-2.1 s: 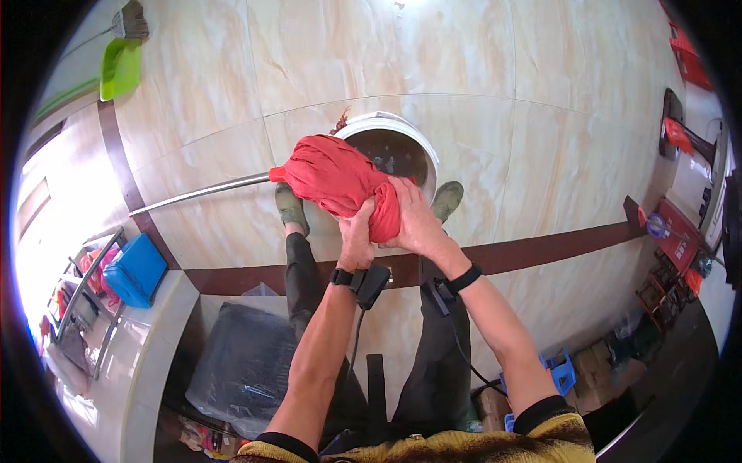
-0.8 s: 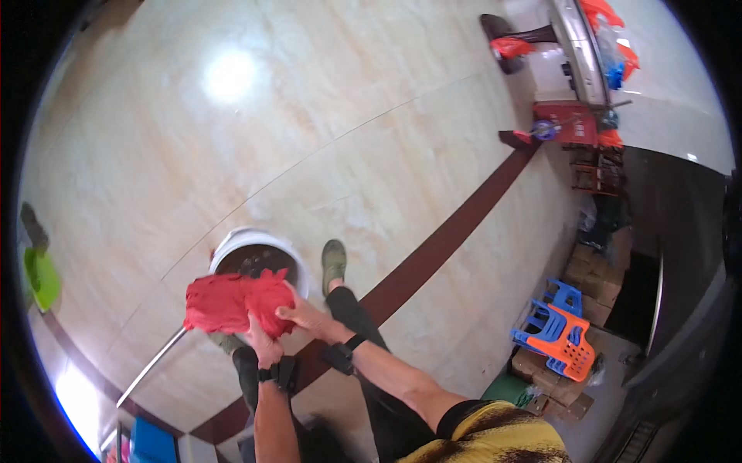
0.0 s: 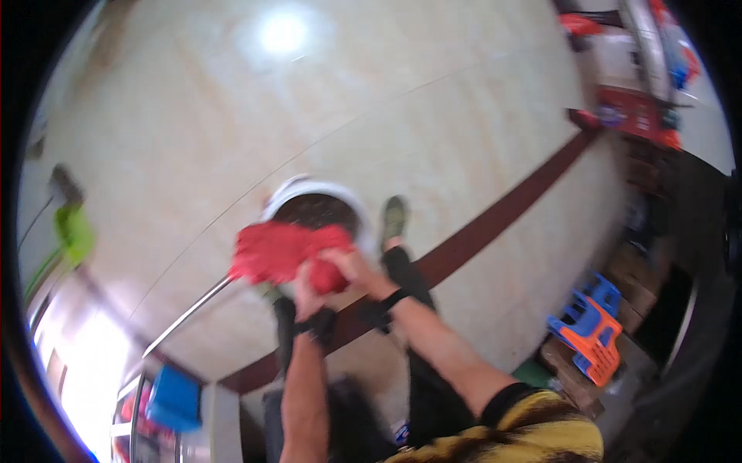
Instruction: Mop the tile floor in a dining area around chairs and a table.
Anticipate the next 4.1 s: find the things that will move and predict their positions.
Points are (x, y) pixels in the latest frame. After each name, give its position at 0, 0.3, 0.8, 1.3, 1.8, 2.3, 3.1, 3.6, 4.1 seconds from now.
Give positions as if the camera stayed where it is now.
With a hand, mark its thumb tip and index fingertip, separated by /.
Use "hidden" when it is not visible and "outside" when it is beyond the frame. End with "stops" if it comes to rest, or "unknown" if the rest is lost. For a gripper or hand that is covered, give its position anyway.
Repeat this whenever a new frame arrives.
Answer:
red cloth mop with metal handle: (278, 252) (283, 254) (292, 255) (301, 251) (298, 254) (300, 247) (355, 251) (461, 194) (544, 164)
left hand: (319, 261)/(324, 251) (315, 261)/(309, 254) (267, 254)/(288, 242) (303, 260)/(305, 249) (305, 270)/(303, 257) (325, 277)/(303, 251) (251, 295)/(230, 275) (300, 284)/(287, 283) (472, 248)/(449, 245)
right hand: (341, 252)/(334, 250) (337, 254)/(331, 247) (344, 260)/(340, 247) (355, 242)/(340, 243) (349, 245)/(336, 251) (356, 237)/(341, 240) (435, 240)/(404, 230) (590, 192)/(559, 170) (554, 235)/(535, 224)

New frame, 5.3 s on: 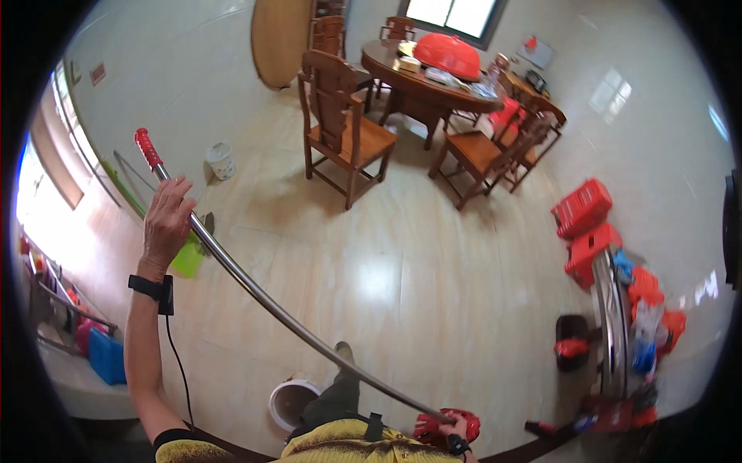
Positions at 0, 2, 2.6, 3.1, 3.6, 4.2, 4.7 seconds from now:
red cloth mop with metal handle: (444, 426) (397, 157) (427, 118) (436, 118) (429, 123) (408, 152) (408, 116)
left hand: (185, 209)/(187, 205) (218, 275)/(210, 286) (347, 220)/(338, 226) (422, 175)/(417, 179) (405, 187)/(401, 192) (355, 259)/(347, 264) (376, 241)/(371, 248)
right hand: (453, 416)/(453, 414) (381, 181)/(383, 182) (430, 137)/(429, 138) (432, 149)/(432, 149) (412, 177)/(418, 178) (383, 201)/(384, 202) (393, 159)/(393, 158)

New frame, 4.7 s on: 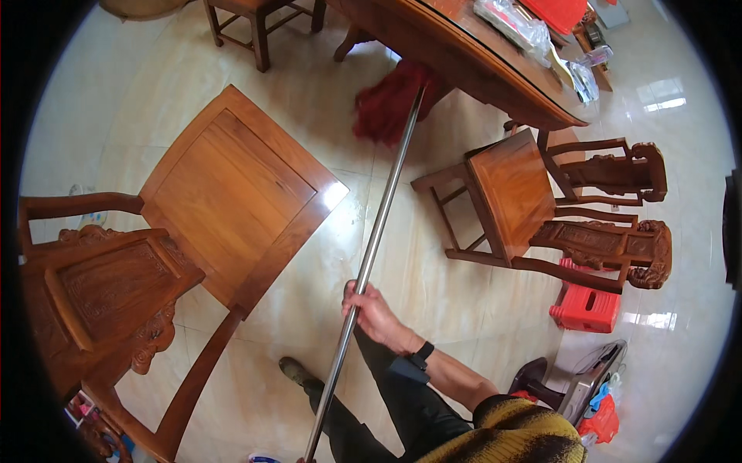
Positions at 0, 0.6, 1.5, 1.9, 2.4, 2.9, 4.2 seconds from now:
red cloth mop with metal handle: (397, 102) (356, 103) (371, 82) (385, 135) (373, 193) (429, 105) (407, 237)
left hand: outside (347, 418)/(335, 423) (358, 308)/(349, 306) (269, 458)/(262, 454) outside (296, 438)/(290, 434) outside
right hand: (334, 306)/(335, 293) (334, 333)/(342, 310) (363, 235)/(377, 223) (274, 384)/(288, 368) (288, 379)/(289, 384) (368, 218)/(366, 226) (298, 397)/(297, 401)

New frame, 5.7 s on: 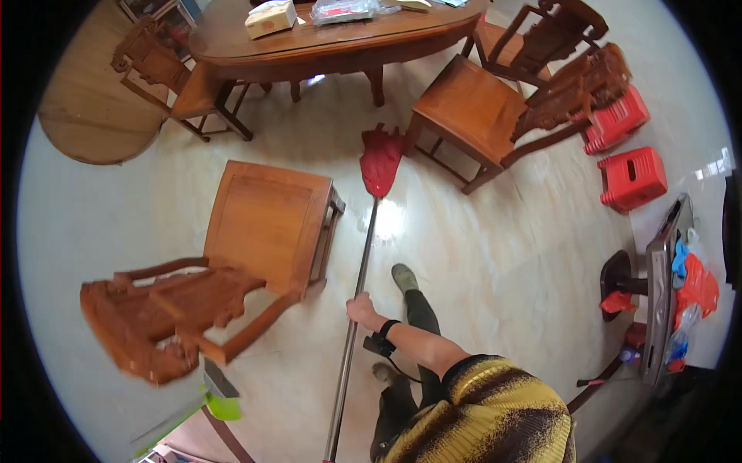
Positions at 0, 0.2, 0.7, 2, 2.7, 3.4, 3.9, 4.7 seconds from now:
red cloth mop with metal handle: (380, 161) (389, 245) (391, 251) (422, 167) (437, 174) (398, 240) (436, 195) (454, 272)
left hand: outside outside outside (427, 325)/(425, 328) (352, 371)/(347, 373) outside (379, 426)/(370, 425) outside
right hand: (343, 305)/(348, 308) (335, 388)/(338, 389) (380, 357)/(382, 360) (436, 228)/(443, 229) (401, 283)/(392, 294) (346, 416)/(350, 414) (408, 300)/(408, 302) (388, 373)/(394, 375)

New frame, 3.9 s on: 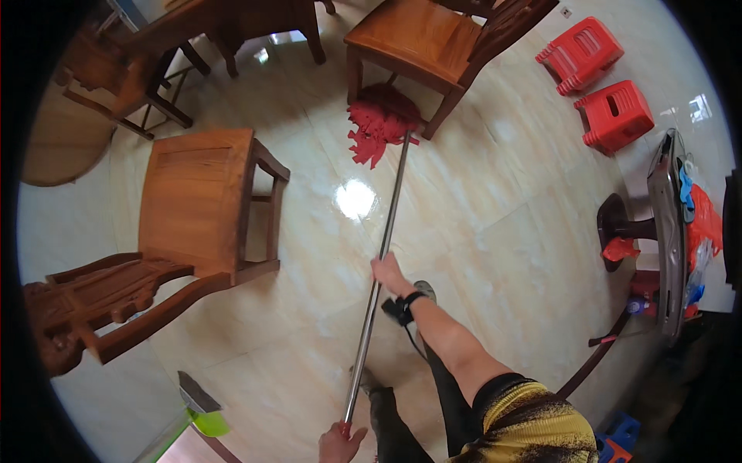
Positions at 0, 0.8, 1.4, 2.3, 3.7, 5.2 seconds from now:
red cloth mop with metal handle: (383, 122) (425, 220) (511, 116) (412, 341) (615, 169) (453, 369)
left hand: (357, 432)/(347, 432) outside (423, 368)/(416, 360) unknown
right hand: (371, 263)/(372, 267) (362, 361)/(371, 363) (466, 206)/(467, 212) (251, 447)/(252, 450) (538, 200)/(536, 203) (334, 449)/(333, 448)

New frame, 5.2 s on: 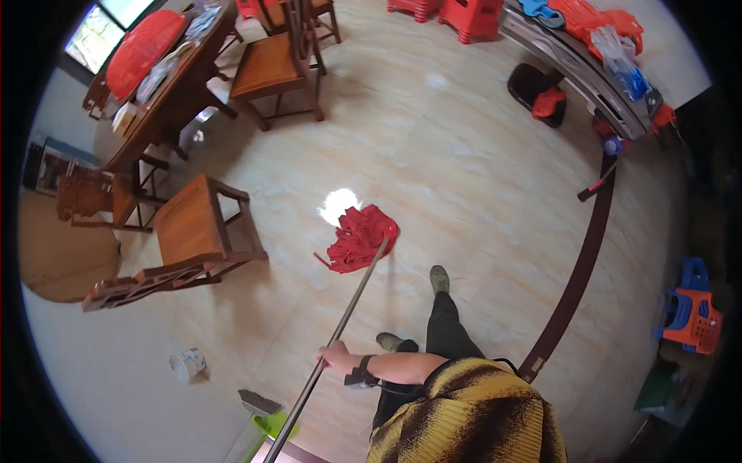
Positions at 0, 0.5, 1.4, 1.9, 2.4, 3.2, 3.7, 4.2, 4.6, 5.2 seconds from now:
red cloth mop with metal handle: (363, 237) (476, 120) (475, 255) (388, 372) (385, 279) (309, 249) (319, 369) (381, 300) (490, 187) (580, 206)
left hand: outside (392, 277)/(394, 253) outside unknown
right hand: (319, 350)/(322, 353) (434, 175)/(432, 181) (374, 349)/(374, 349) (335, 424)/(335, 424) (362, 395)/(360, 392) (356, 355)/(362, 356) outside (370, 375)/(372, 381) (456, 239)/(455, 245) (520, 276)/(517, 280)

